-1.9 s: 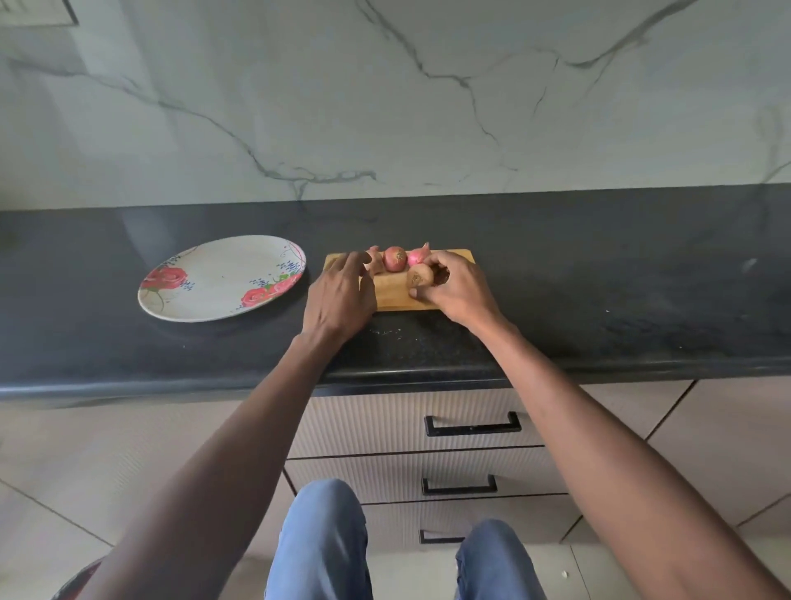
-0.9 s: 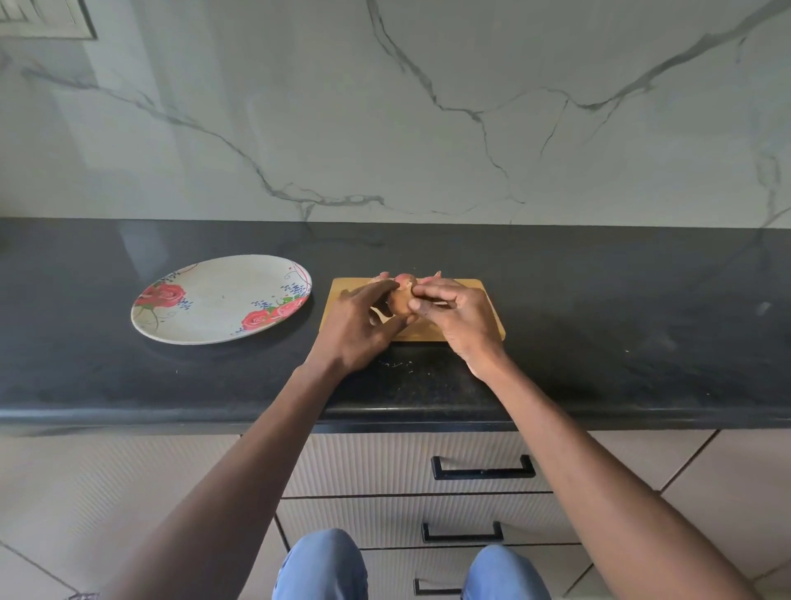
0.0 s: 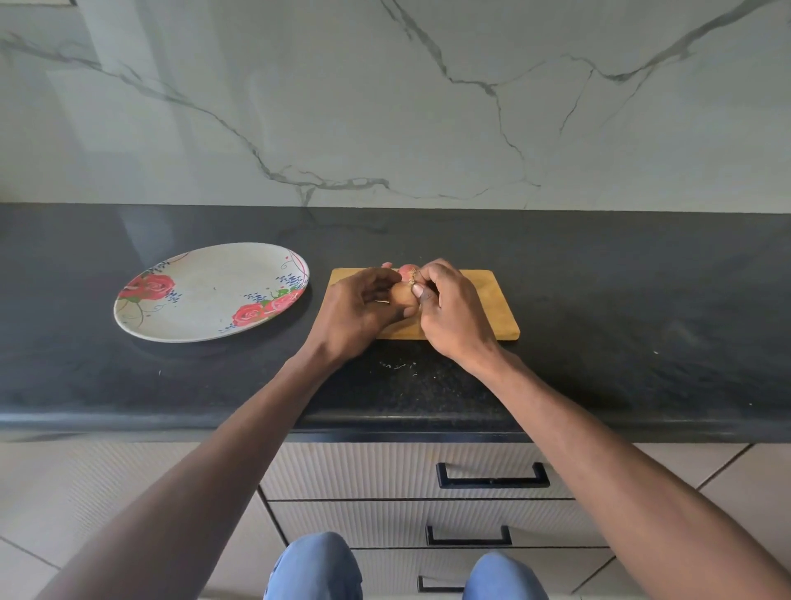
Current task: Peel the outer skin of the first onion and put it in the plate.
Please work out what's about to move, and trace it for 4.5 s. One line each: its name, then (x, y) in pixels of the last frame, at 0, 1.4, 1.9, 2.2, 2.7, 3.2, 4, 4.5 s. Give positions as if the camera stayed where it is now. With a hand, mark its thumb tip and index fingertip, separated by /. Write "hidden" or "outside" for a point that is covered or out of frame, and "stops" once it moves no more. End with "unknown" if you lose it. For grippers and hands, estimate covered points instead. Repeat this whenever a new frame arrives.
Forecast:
left hand: (408, 312)/(396, 282) (391, 295)/(395, 280) (384, 290)/(389, 281) (379, 288)/(388, 286) (379, 281)/(385, 286) (372, 298)/(388, 285) (397, 294)/(403, 287) (398, 300)/(409, 286)
right hand: (422, 286)/(420, 292) (405, 304)/(411, 277) (403, 307)/(410, 284) (405, 307)/(408, 285) (411, 305)/(402, 279) (414, 297)/(411, 272) (408, 293)/(408, 281) (416, 295)/(417, 299)

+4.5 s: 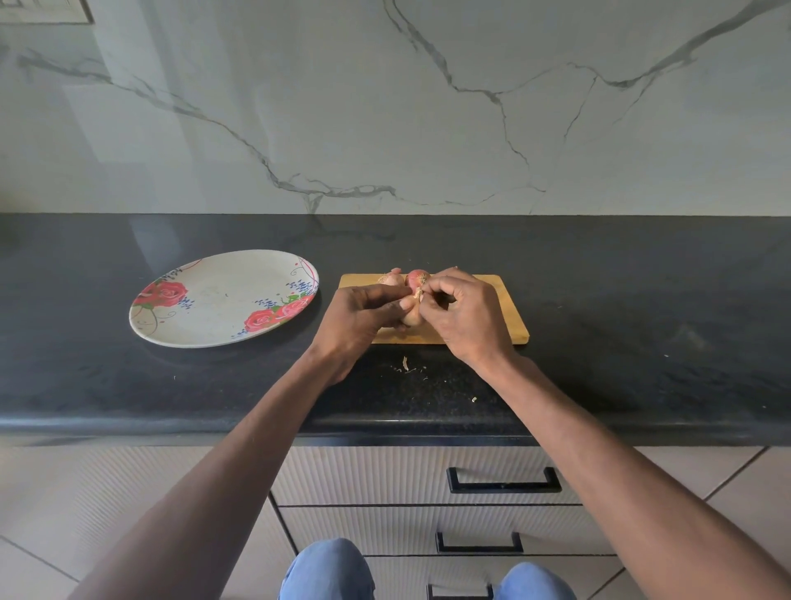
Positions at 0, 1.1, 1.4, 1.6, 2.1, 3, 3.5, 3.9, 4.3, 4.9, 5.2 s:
small pale brown onion: (412, 310) (399, 295) (396, 293) (399, 298) (404, 303) (410, 291) (403, 296) (400, 304) (402, 300) (393, 295) (404, 304)
left hand: (408, 304)/(418, 291) (384, 291)/(400, 284) (383, 292)/(398, 280) (389, 294)/(403, 286) (396, 293)/(406, 295) (397, 291)/(399, 285) (394, 294)/(396, 288) (393, 296)/(403, 294) (391, 297)/(404, 292) (380, 294)/(397, 284) (396, 302)/(407, 290)
right hand: (425, 299)/(427, 304) (430, 288)/(428, 297) (426, 309)/(437, 316) (414, 311)/(410, 280) (416, 299)/(415, 290) (418, 306)/(413, 277) (415, 307)/(414, 287) (406, 323)/(410, 313) (409, 316)/(410, 304) (423, 310)/(413, 290) (415, 306)/(413, 299)

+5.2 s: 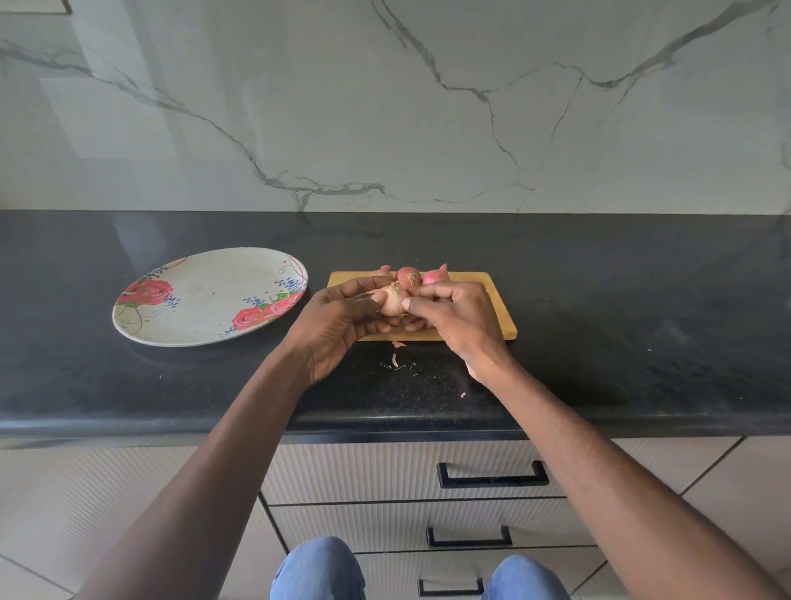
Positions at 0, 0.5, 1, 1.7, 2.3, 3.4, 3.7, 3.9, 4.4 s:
small pale brown onion: (393, 301) (395, 314) (391, 321) (386, 324) (394, 333) (384, 322) (387, 330) (386, 329) (394, 322)
left hand: (386, 298)/(396, 287) (384, 312)/(388, 307) (385, 322)/(387, 314) (373, 320)/(381, 316) (391, 333)/(393, 320) (375, 320)/(390, 316) (381, 319)/(391, 328) (381, 316)/(390, 330) (378, 321)/(389, 321)
right hand: (404, 303)/(403, 296) (413, 312)/(407, 312) (409, 324)/(408, 328) (400, 320)/(400, 315) (405, 334)/(407, 340) (413, 328)/(409, 296) (394, 338)/(392, 326) (397, 338)/(397, 335) (413, 329)/(415, 325)

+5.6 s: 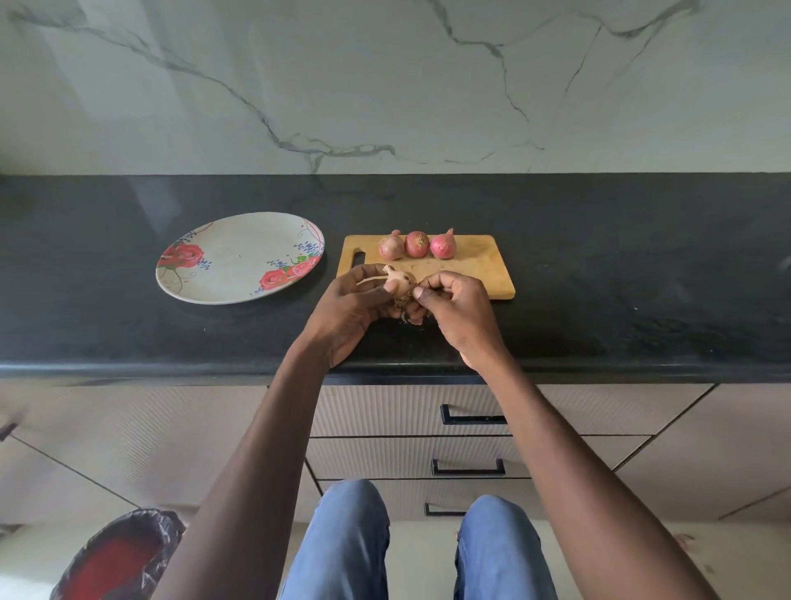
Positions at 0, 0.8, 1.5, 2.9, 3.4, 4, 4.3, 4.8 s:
right hand: (418, 291)/(414, 298) (419, 287)/(421, 282) (430, 288)/(425, 286) (417, 293)/(419, 286) (422, 291)/(427, 287) (409, 293)/(416, 273) (418, 293)/(417, 288) (426, 288)/(423, 270)

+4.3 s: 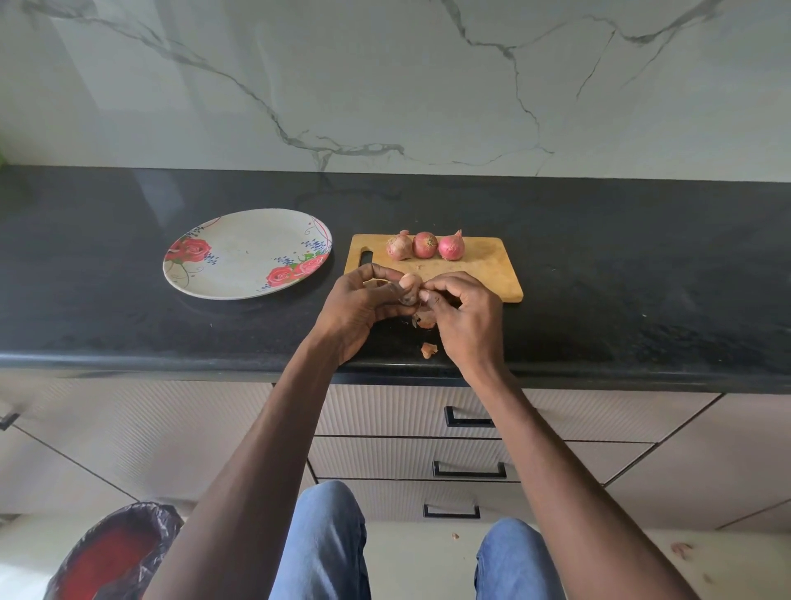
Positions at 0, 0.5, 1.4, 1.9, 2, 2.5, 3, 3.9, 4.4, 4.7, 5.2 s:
left hand: (408, 283)/(403, 280) (398, 277)/(398, 273) (407, 292)/(403, 274) (416, 297)/(415, 283) (417, 298)/(416, 282) (410, 292)/(410, 277) (407, 283)/(406, 271) (402, 280)/(413, 278) (406, 282)/(410, 274) (398, 277)/(410, 276) (392, 272)/(407, 275)
right hand: (427, 294)/(425, 288) (435, 289)/(432, 270) (437, 280)/(433, 276) (422, 281)/(423, 272) (425, 280)/(424, 275) (429, 277)/(426, 278) (430, 276)/(423, 280) (426, 279)/(424, 277) (429, 281)/(425, 281) (431, 281)/(425, 287) (435, 281)/(432, 287)

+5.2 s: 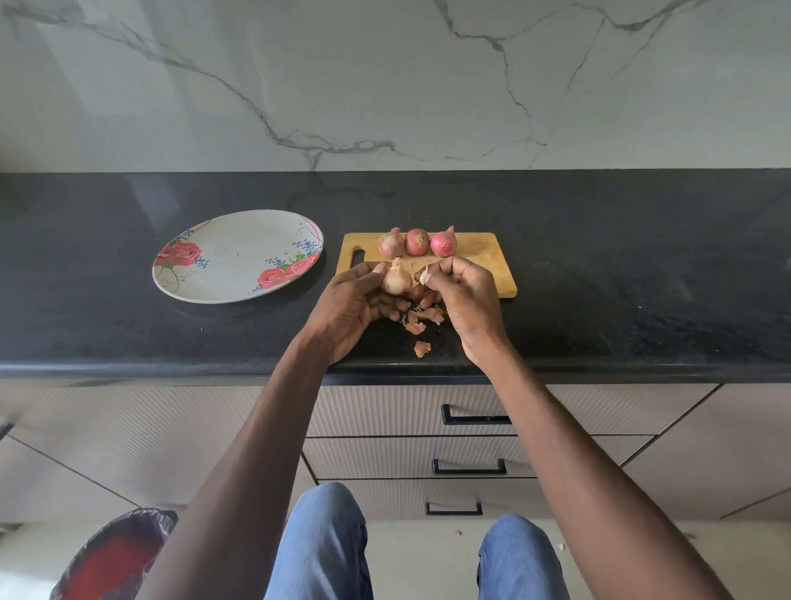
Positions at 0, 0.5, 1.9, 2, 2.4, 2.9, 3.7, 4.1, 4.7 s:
small pale brown onion: (397, 280) (403, 285) (401, 284) (402, 282) (403, 283) (410, 290) (395, 282) (398, 278) (403, 283)
left hand: (383, 270)/(399, 273) (397, 275)/(401, 270) (403, 281)/(402, 272) (397, 276)/(397, 273) (398, 279)/(403, 271) (402, 282)/(408, 276) (382, 277)/(399, 268) (392, 277)/(390, 268) (396, 274)/(403, 274)
right hand: (427, 278)/(423, 284) (404, 281)/(413, 274) (418, 279)/(414, 286) (422, 279)/(418, 288) (408, 280)/(414, 268) (421, 275)/(417, 279) (435, 270)/(431, 272) (438, 274)/(441, 264) (419, 276)/(418, 270)

